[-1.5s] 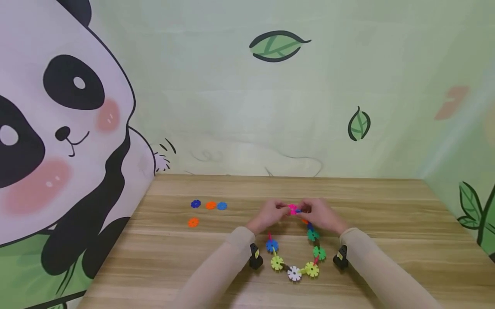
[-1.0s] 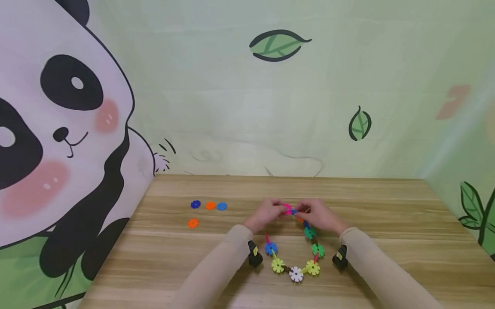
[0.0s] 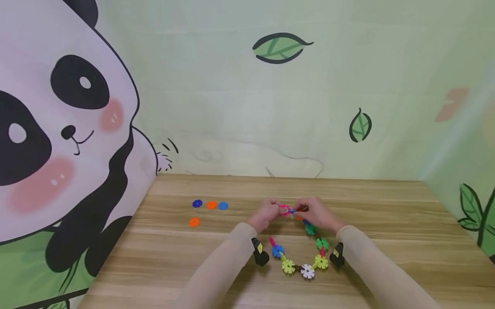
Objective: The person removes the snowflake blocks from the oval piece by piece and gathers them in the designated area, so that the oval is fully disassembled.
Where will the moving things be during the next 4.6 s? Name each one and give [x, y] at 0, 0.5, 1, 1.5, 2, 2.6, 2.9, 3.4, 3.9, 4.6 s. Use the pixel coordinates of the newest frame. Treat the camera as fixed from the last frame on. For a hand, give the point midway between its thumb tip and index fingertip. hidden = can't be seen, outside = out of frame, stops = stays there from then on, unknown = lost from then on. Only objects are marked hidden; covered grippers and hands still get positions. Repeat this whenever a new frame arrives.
pink snowflake block: [285, 209] [282, 207] [281, 206] [266, 204] [233, 205] [210, 218] stops
left hand: [280, 206] [279, 203] [277, 202] [264, 198] [233, 201] [212, 213] [211, 214] [210, 212] [226, 208] [261, 207]

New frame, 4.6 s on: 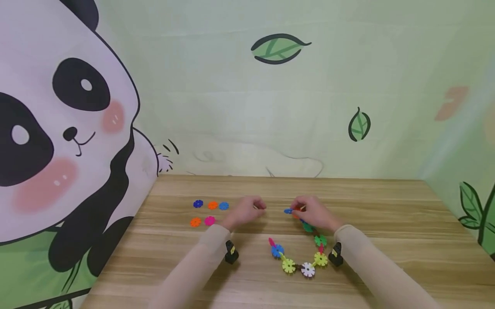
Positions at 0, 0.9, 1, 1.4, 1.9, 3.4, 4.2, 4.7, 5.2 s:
light blue snowflake block: [288, 210] [288, 210] [287, 210] [287, 210] [286, 209] [283, 206] [262, 205] [251, 206] [247, 208]
left hand: [261, 206] [281, 209] [280, 208] [279, 207] [279, 207] [279, 204] [261, 202] [250, 203] [247, 203]

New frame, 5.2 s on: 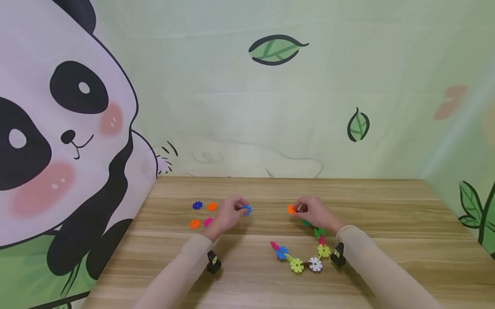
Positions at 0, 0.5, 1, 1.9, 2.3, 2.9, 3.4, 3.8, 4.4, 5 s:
light blue snowflake block: [247, 209] [236, 207] [222, 210] [226, 221] stops
orange snowflake block: [292, 209] [291, 208] [291, 208] [290, 208] [289, 208] [286, 209] [282, 210] [282, 211] [280, 214] [277, 214]
teal green snowflake block: [306, 223] [306, 223] [305, 222] [305, 222] [304, 222] [301, 222] [298, 223] [297, 223] [296, 222] [293, 220]
left hand: [246, 205] [235, 201] [222, 204] [226, 214] [234, 210] [262, 205] [273, 205] [274, 205] [271, 208] [275, 209]

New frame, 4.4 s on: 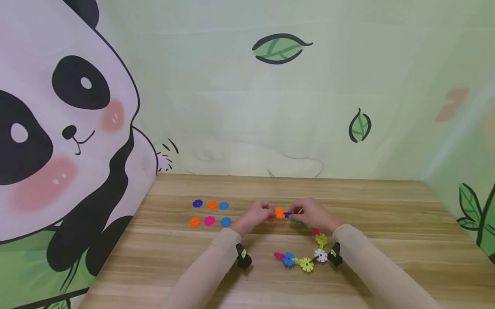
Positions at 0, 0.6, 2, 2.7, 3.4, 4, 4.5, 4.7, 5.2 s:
orange snowflake block: [280, 213] [277, 214] [274, 210] [248, 206] [244, 204] stops
left hand: [271, 207] [276, 208] [272, 205] [247, 202] [243, 201] [238, 199] [244, 200] [251, 202] [269, 208]

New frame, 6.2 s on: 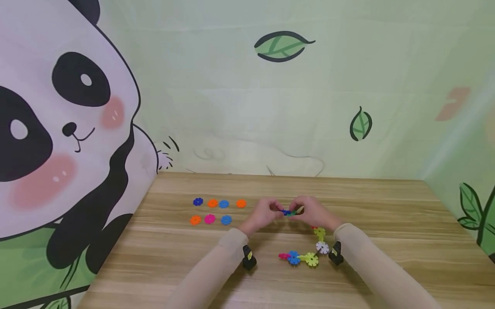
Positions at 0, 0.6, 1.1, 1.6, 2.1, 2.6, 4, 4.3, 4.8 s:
dark blue snowflake block: [285, 212] [283, 212] [282, 211] [281, 210] [280, 210] [259, 211] [240, 220] stops
left hand: [278, 208] [278, 208] [279, 209] [277, 208] [275, 208] [257, 205] [238, 215] [239, 215] [257, 207]

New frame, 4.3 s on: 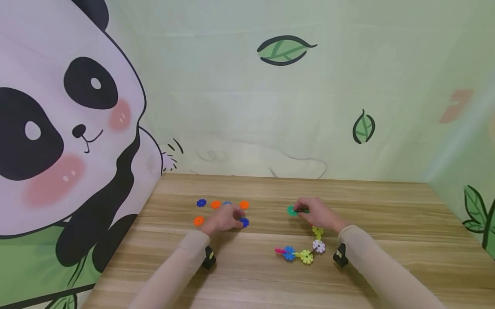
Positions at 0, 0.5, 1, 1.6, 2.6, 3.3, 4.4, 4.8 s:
teal green snowflake block: [292, 210] [288, 213] [287, 214] [284, 214] [283, 214] [282, 213] [280, 212] [278, 211]
left hand: [242, 216] [260, 208] [280, 205] [280, 207] [280, 207] [278, 209] stops

